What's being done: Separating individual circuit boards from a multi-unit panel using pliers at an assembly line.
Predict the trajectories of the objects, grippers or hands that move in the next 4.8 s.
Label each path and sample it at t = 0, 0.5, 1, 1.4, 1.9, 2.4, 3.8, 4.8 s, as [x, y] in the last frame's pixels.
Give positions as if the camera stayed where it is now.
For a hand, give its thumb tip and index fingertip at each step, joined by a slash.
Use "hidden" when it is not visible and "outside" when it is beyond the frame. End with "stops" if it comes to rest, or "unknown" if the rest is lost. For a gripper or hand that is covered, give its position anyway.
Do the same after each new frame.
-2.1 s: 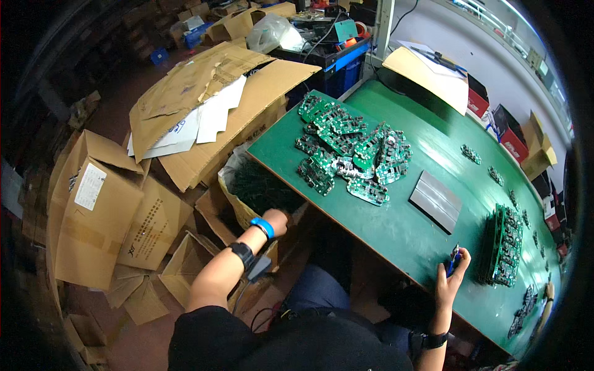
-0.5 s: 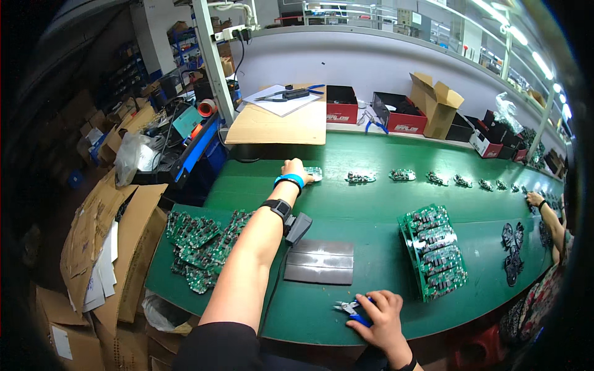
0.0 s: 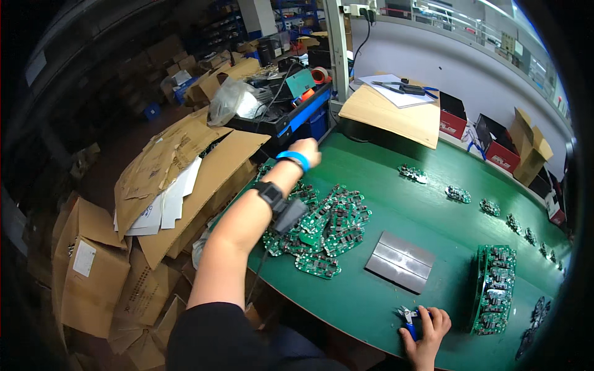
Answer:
blue-handled cutting pliers: [409, 321] [411, 320] [407, 319] [408, 320] [404, 322] [413, 318] [413, 338] [502, 286]
small green circuit board: hidden [274, 172] [274, 148] [357, 147] [364, 155] [390, 164] stops
left hand: [320, 153]/[309, 153] [268, 164]/[269, 162] [269, 150]/[271, 141] [349, 141]/[344, 132] [357, 145]/[345, 145] [374, 238]/[382, 236] [349, 352]/[349, 347] [327, 356]/[348, 353]
right hand: [406, 329]/[423, 308] [405, 332]/[425, 311] [401, 330]/[421, 310] [403, 330]/[423, 310] [395, 334]/[417, 313] [410, 327]/[425, 309] [409, 347]/[427, 325] [476, 300]/[512, 281]

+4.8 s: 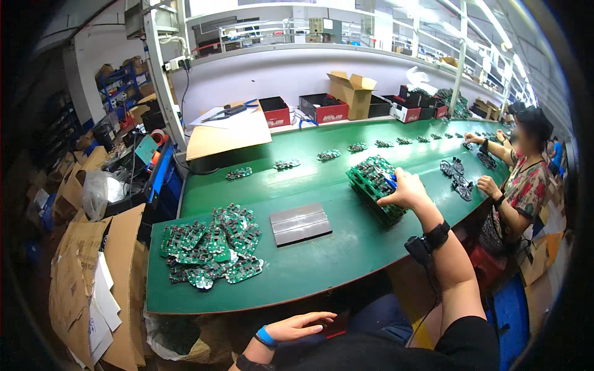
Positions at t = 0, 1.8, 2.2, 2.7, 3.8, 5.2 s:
blue-handled cutting pliers: [392, 181] [318, 253] [319, 251] hidden [323, 254] [324, 261]
green four-unit circuit panel: [379, 184] [297, 278] [302, 279] [303, 280] [305, 282] [286, 288]
left hand: [323, 328]/[334, 314] [275, 270]/[293, 260] [284, 273]/[292, 258] [286, 274]/[295, 260] [288, 276]/[295, 261] [251, 278]/[284, 260]
right hand: [380, 204]/[397, 173] [327, 263]/[322, 236] [330, 263]/[324, 235] unknown

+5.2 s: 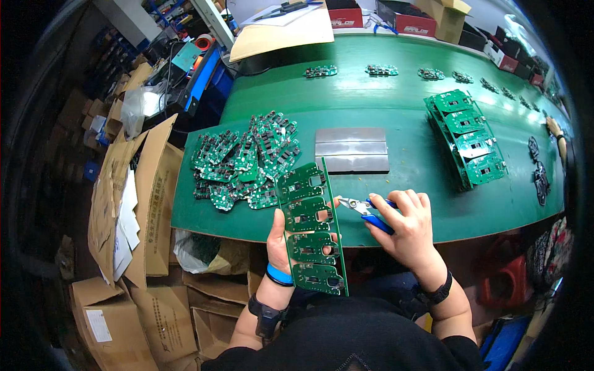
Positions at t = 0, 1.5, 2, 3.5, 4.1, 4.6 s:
blue-handled cutting pliers: [366, 210] [364, 213] [364, 208] [347, 232] [347, 229] [364, 208]
green four-unit circuit panel: [312, 228] [319, 220] [310, 224] [313, 209] [310, 209] [308, 221]
left hand: [275, 206]/[320, 192] [284, 205]/[323, 197] [271, 202]/[315, 188] [278, 191]/[318, 183] [272, 193]/[313, 181] [270, 199]/[311, 186]
right hand: [374, 224]/[375, 197] [371, 228]/[372, 198] [372, 225]/[374, 197] [364, 246]/[356, 214] [362, 246]/[356, 215] [371, 224]/[373, 196]

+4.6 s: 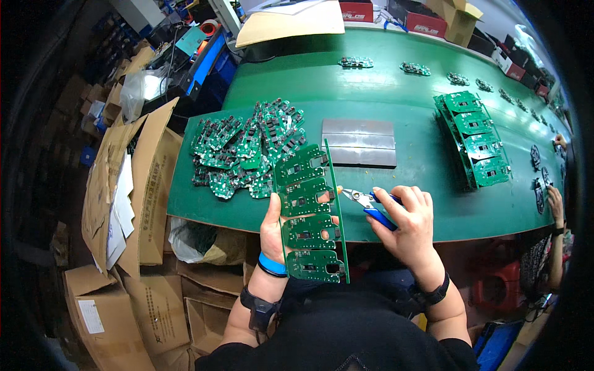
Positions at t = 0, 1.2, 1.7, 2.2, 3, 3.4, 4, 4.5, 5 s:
blue-handled cutting pliers: [369, 202] [344, 238] [343, 238] [343, 238] [373, 202] [386, 200] [419, 194] stops
green four-unit circuit panel: [311, 213] [308, 188] [305, 189] [306, 188] [306, 215] [309, 214] [328, 232] [295, 80] [263, 89]
left hand: [272, 189]/[316, 177] [272, 166]/[315, 160] [271, 165]/[312, 156] [269, 166]/[313, 158] [267, 191]/[312, 180] [271, 188]/[317, 177] [290, 197]/[344, 198] [297, 75]/[297, 48] [255, 100]/[252, 82]
right hand: [376, 219]/[380, 191] [365, 251]/[359, 219] [365, 252]/[359, 219] [367, 252]/[358, 220] [381, 217]/[386, 189] [393, 218]/[401, 181] [366, 221]/[364, 218] [362, 196]/[372, 194] [348, 183]/[368, 182]

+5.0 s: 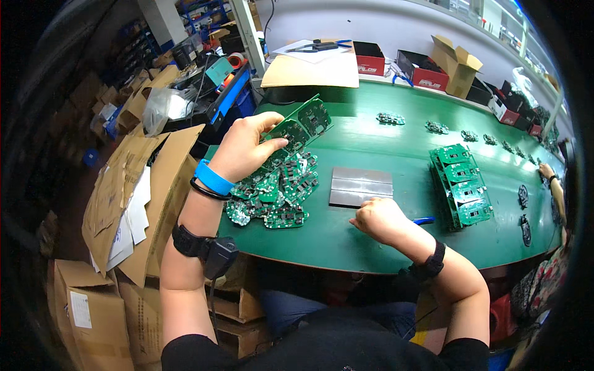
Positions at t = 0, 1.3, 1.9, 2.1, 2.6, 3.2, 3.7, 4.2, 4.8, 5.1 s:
green four-unit circuit panel: [292, 134] [377, 176] [362, 164] [360, 171] [349, 216] [353, 256] [352, 250] [352, 253] [355, 258] [355, 251]
small green circuit board: hidden hidden [311, 158] [308, 134] [360, 107] [376, 108] stops
small green circuit board: hidden hidden hidden hidden hidden hidden [285, 172] [280, 176] [274, 179] [290, 123]
left hand: [285, 143]/[284, 126] [366, 168]/[369, 135] [307, 179]/[302, 166] [291, 125]/[284, 118] [342, 108]/[336, 111] [323, 166]/[322, 157] [294, 180]/[289, 153] [286, 184]/[284, 168] [266, 191]/[270, 167] [285, 134]/[283, 112]
right hand: [351, 222]/[368, 223] [395, 179]/[398, 177] [392, 179]/[395, 180] [389, 184]/[389, 186] [388, 213]/[387, 212] [391, 233]/[390, 230] [388, 229]/[389, 227] [389, 231]/[390, 227] [389, 236]/[389, 231] [390, 229]/[391, 226]

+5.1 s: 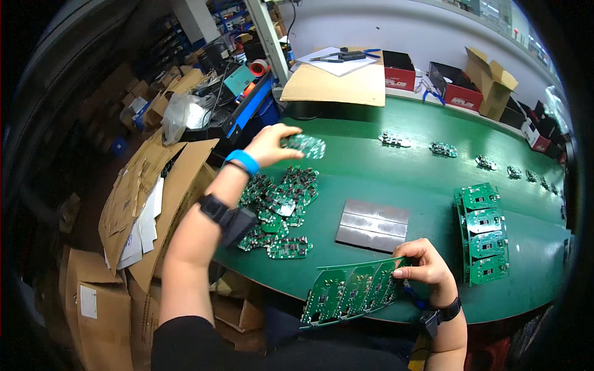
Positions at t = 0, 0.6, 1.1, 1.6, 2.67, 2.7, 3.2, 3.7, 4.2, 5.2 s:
green four-unit circuit panel: [353, 293] [345, 280] [376, 229] [377, 203] [378, 199] [377, 199] [376, 220] [379, 208] [384, 202] [376, 207]
small green circuit board: [304, 146] [340, 134] [364, 144] stops
left hand: [299, 156]/[299, 131] [339, 129]/[330, 118] [355, 229]/[369, 212] [364, 200]/[373, 187] [380, 183]/[371, 182] [381, 185]/[371, 185] [383, 192]/[376, 202] [382, 178]/[371, 184] [385, 187]/[373, 185] [382, 177]/[369, 187]
right hand: [394, 276]/[396, 272] [389, 268]/[389, 263] [408, 235]/[413, 224] [411, 199]/[411, 198] [415, 224]/[420, 219] [415, 223]/[415, 221] [419, 241]/[416, 242] [420, 229]/[416, 231] [420, 225]/[427, 207] [411, 238]/[413, 238]

